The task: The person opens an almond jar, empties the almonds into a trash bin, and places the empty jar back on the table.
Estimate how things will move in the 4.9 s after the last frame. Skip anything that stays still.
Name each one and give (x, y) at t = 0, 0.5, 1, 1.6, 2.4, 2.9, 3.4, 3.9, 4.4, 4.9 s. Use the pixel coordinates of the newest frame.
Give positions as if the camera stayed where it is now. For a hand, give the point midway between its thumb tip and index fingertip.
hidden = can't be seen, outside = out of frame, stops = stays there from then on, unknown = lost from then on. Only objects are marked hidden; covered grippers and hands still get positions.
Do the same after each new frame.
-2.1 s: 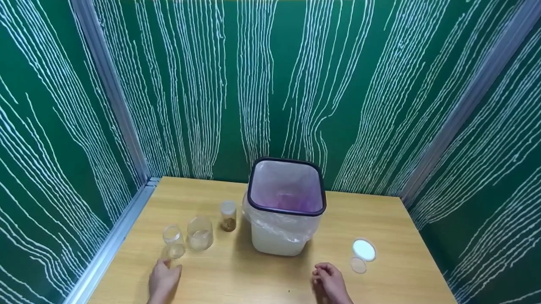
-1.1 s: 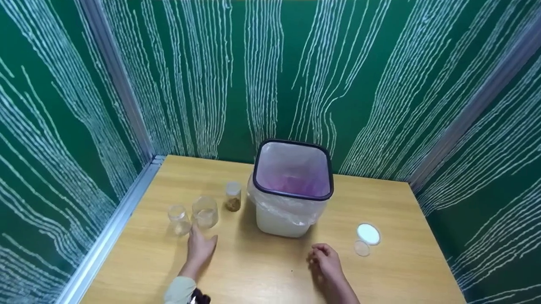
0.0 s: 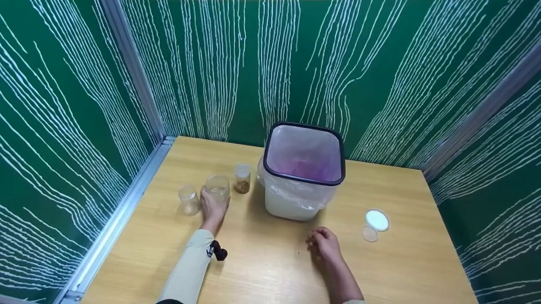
tall clear plastic almond jar: (243, 181) (243, 181) (243, 181) (247, 175) (246, 186) (243, 199) (251, 210) (262, 216) (272, 225) (278, 228)
translucent white screw lid: (243, 170) (243, 170) (243, 170) (247, 166) (247, 177) (247, 191) (259, 203) (274, 212) (285, 219) (294, 225)
bunch of brown almonds: (243, 187) (243, 187) (243, 187) (247, 180) (245, 192) (241, 205) (245, 215) (253, 220) (263, 227) (268, 230)
left hand: (228, 190) (238, 198) (254, 189) (259, 178) (260, 190) (257, 203) (263, 212) (274, 218) (283, 224) (287, 227)
right hand: (323, 231) (322, 231) (321, 230) (321, 231) (319, 234) (320, 236) (324, 226) (321, 222) (318, 221) (308, 224)

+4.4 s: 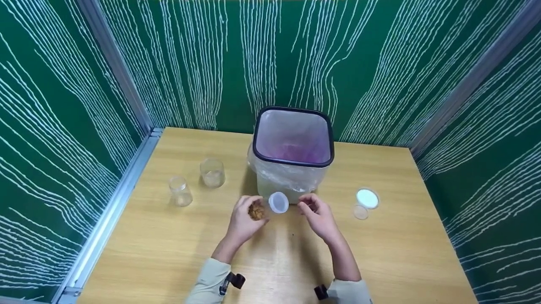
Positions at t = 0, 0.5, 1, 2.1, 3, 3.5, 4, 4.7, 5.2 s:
tall clear plastic almond jar: (265, 209) (272, 212) (276, 213) (278, 218) (276, 224) stops
translucent white screw lid: (278, 203) (287, 208) (291, 208) (297, 211) (296, 220) (294, 218) (296, 220) stops
bunch of brown almonds: (257, 212) (262, 214) (265, 216) (265, 222) (264, 226) stops
left hand: (277, 208) (281, 210) (285, 212) (283, 219) (280, 225) stops
right hand: (310, 201) (300, 205) (298, 207) (303, 209) (299, 216) (307, 209) (304, 217) (299, 223) (308, 213)

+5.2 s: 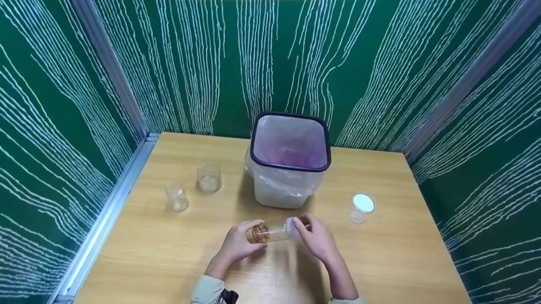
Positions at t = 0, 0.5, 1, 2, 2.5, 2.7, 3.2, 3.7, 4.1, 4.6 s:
translucent white screw lid: (292, 228) (290, 228) (289, 233) (289, 235) (288, 235) (289, 234) (290, 235) (288, 235) (292, 237) (302, 238)
right hand: (305, 217) (301, 227) (298, 231) (298, 232) (297, 226) (300, 221) (301, 230) (297, 231) (301, 235) (312, 235)

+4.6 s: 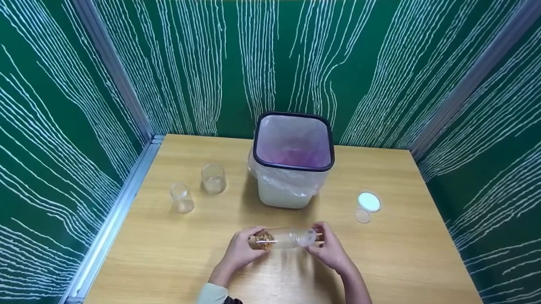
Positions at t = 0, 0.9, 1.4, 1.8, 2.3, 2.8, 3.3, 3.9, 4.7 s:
translucent white screw lid: (308, 238) (324, 230) (333, 217) (341, 211) (346, 203) (348, 195) (349, 195) (350, 198) (348, 199)
right hand: (318, 235) (335, 227) (345, 214) (352, 208) (357, 197) (359, 190) stops

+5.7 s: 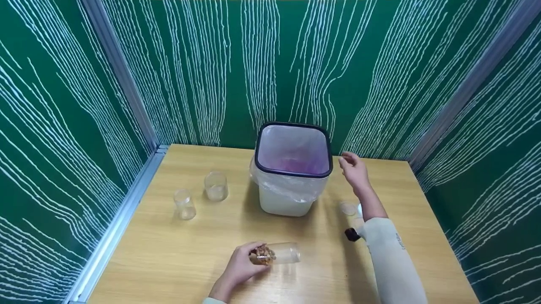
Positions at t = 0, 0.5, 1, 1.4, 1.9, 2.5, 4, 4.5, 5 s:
tall clear plastic almond jar: (275, 254) (275, 255) (272, 248) (265, 227) (263, 201) (260, 153) (264, 133) (264, 137) (265, 139)
bunch of brown almonds: (263, 255) (263, 255) (261, 248) (252, 228) (248, 200) (244, 154) (257, 136) (264, 142) (271, 147)
left hand: (279, 253) (279, 253) (276, 245) (268, 227) (263, 197) (260, 153) (264, 130) stops
right hand: (353, 153) (346, 141) (335, 147) stops

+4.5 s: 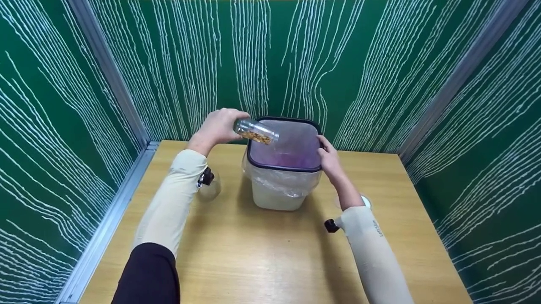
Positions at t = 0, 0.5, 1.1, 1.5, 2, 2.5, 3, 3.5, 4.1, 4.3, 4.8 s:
tall clear plastic almond jar: (256, 132) (257, 134) (259, 134) (261, 133) (263, 135) (268, 135) (271, 132) (259, 113) (240, 120) (237, 124) (220, 142)
bunch of brown almonds: (257, 137) (264, 142) (263, 140) (268, 142) hidden hidden hidden hidden hidden hidden hidden
left hand: (258, 127) (259, 127) (259, 124) (262, 124) (264, 124) (268, 123) (268, 121) (256, 118) (250, 128) (249, 132) (237, 147)

